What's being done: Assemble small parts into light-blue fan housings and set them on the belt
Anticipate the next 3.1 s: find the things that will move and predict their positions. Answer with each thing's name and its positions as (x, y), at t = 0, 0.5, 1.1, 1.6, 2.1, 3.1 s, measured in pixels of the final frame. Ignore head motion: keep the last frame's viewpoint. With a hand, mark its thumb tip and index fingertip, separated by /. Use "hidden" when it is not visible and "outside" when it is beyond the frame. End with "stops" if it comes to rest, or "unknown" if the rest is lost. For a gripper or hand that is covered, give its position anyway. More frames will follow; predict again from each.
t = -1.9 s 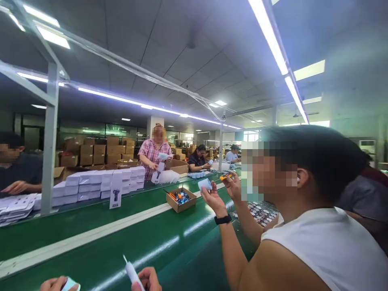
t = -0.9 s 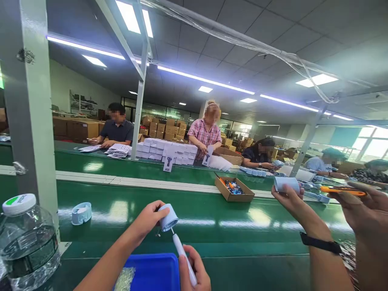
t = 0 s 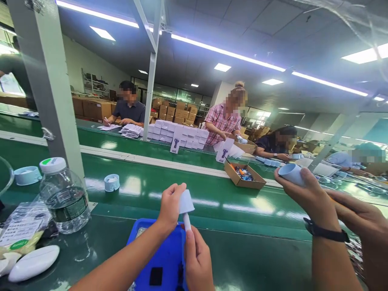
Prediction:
white pen-shaped screwdriver: (187, 224) (195, 221) (166, 246) (169, 244) (179, 239) (180, 240)
light-blue fan housing: (185, 201) (180, 201) (146, 195) (213, 193) stops
light-blue fan housing: (112, 183) (112, 183) (112, 183) (123, 184) (132, 185) (138, 183)
left hand: (187, 184)/(178, 197) (197, 195)/(188, 196) (168, 197)/(169, 185) (143, 187)/(141, 179) (143, 183)/(140, 174) (158, 169)/(157, 170)
right hand: (188, 232)/(178, 230) (192, 229)/(185, 224) (167, 244)/(167, 240) (167, 242)/(167, 243) (177, 234)/(178, 241) (177, 236)/(178, 238)

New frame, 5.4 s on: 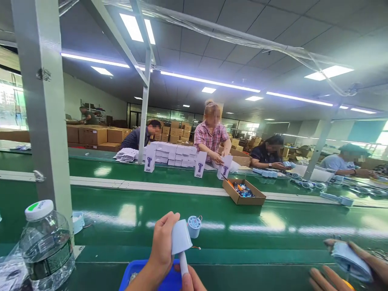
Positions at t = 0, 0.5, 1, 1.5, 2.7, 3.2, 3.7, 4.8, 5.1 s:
white pen-shaped screwdriver: hidden hidden (190, 255) (190, 256) hidden (190, 254) (171, 282) (186, 285) (189, 283)
light-blue fan housing: (181, 237) (181, 238) (191, 230) (193, 231) (169, 203) (165, 218) (160, 230) (186, 231) (186, 231)
light-blue fan housing: (77, 221) (77, 221) (77, 221) (77, 221) (77, 221) (77, 221) (77, 221) (126, 221) (132, 219)
left hand: (180, 212)/(173, 228) (179, 212)/(179, 223) (193, 216)/(188, 226) (196, 218)/(191, 228) (170, 191)/(165, 196) (172, 219)/(163, 214) (163, 236)/(168, 224) (141, 218)/(141, 208) (147, 216)/(147, 205)

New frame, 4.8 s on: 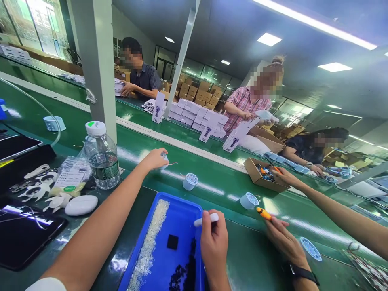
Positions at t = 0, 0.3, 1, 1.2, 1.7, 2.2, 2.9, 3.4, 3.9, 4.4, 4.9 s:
white pen-shaped screwdriver: (206, 220) (209, 220) (197, 222) (186, 227) (224, 208) (222, 207) (205, 204) (210, 205) (211, 209) (189, 217) (185, 215)
light-blue fan housing: (164, 159) (173, 159) (177, 157) (188, 155) (254, 161) (293, 170) hidden hidden (261, 183) (178, 164) (168, 171)
left hand: (167, 162)/(167, 154) (174, 162)/(174, 153) (176, 160)/(175, 152) (185, 151)/(176, 149) (203, 158)/(202, 163) (217, 167)/(209, 172) (217, 166)/(203, 177) (221, 170)/(213, 179) (229, 177)/(217, 182) (181, 170)/(176, 159) (173, 165)/(173, 166)
right hand: (207, 212)/(205, 219) (207, 211)/(208, 225) (195, 218)/(195, 226) (185, 224)/(185, 232) (228, 213)/(224, 207) (226, 211)/(221, 203) (206, 211)/(194, 207) (214, 210)/(197, 201) (207, 213)/(198, 203) (189, 217)/(189, 218) (185, 215)/(184, 212)

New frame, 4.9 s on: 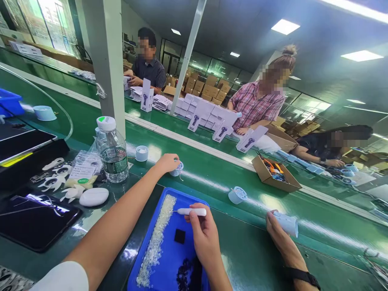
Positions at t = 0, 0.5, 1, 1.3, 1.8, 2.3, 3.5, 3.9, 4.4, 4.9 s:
white pen-shaped screwdriver: (192, 212) (195, 214) (213, 225) (200, 219) (202, 222) (217, 222) (226, 206) (229, 209) stops
light-blue fan housing: (176, 168) (239, 187) stops
light-blue fan housing: (141, 153) (158, 153) (172, 154) (188, 153) (183, 152) (196, 151) (270, 170) (264, 172) stops
left hand: (179, 162)/(179, 162) (161, 155)/(157, 150) (173, 152)/(167, 143) (185, 149)/(176, 141) (185, 149)/(177, 143) (188, 146)/(178, 146) (219, 164)/(210, 169) (221, 167)/(211, 171) (221, 168)/(211, 172) (224, 170)/(212, 172)
right hand: (192, 212)/(190, 209) (194, 213)/(192, 214) (211, 214)/(212, 226) (199, 214)/(199, 218) (199, 213)/(200, 223) (214, 211)/(216, 225) (227, 211)/(225, 204) (233, 214)/(230, 205) stops

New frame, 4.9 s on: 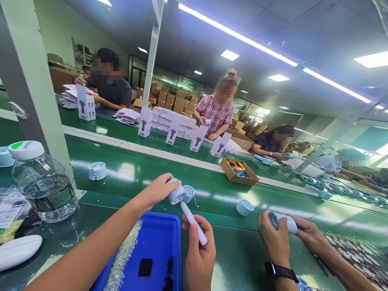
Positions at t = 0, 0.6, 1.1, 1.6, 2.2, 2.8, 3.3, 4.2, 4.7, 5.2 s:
white pen-shaped screwdriver: (193, 223) (180, 228) (173, 229) (164, 237) (164, 240) (181, 241) (181, 241) (186, 229) (183, 231) (177, 236)
light-blue fan housing: (176, 192) (182, 204) (171, 179) (163, 190) (188, 194) stops
light-blue fan housing: (97, 171) (97, 171) (97, 171) (97, 171) (118, 171) (136, 171) (139, 168) (174, 161) (179, 165) (180, 173)
left hand: (183, 183)/(174, 187) (187, 184)/(174, 199) (177, 181)/(164, 172) (165, 200)/(167, 182) (132, 179)/(131, 170) (149, 165)/(142, 161) (154, 157)/(148, 159) (156, 152)/(161, 149) (159, 154)/(166, 153) (161, 162)/(166, 159)
right hand: (196, 227)/(191, 218) (180, 232)/(168, 234) (170, 230)/(166, 222) (163, 237)/(163, 235) (161, 237)/(162, 241) (178, 231)/(183, 246) (178, 230)/(182, 245) (182, 231)/(188, 239) (179, 230)/(186, 239) (171, 230)/(175, 240)

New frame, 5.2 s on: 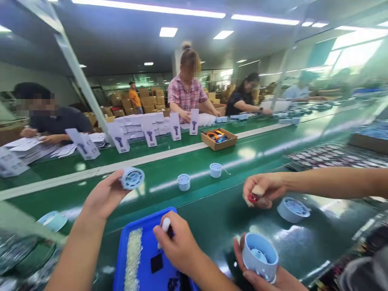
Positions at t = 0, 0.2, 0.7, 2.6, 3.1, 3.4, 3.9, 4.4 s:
white pen-shaped screwdriver: (164, 230) (161, 238) (176, 212) hidden hidden hidden (171, 243) (167, 246)
light-blue fan housing: (132, 179) (134, 182) (140, 188) (84, 214) (45, 275) (46, 277) (131, 261) (137, 257)
left hand: (124, 175)/(126, 170) (129, 175)/(131, 174) (143, 177)/(146, 183) (84, 197)/(97, 188) (55, 248)/(63, 239) (49, 257)/(66, 241) (123, 270)/(142, 243) (130, 259)/(137, 239)
right hand: (156, 228)/(163, 235) (153, 234)/(157, 241) (178, 214)/(176, 210) unknown

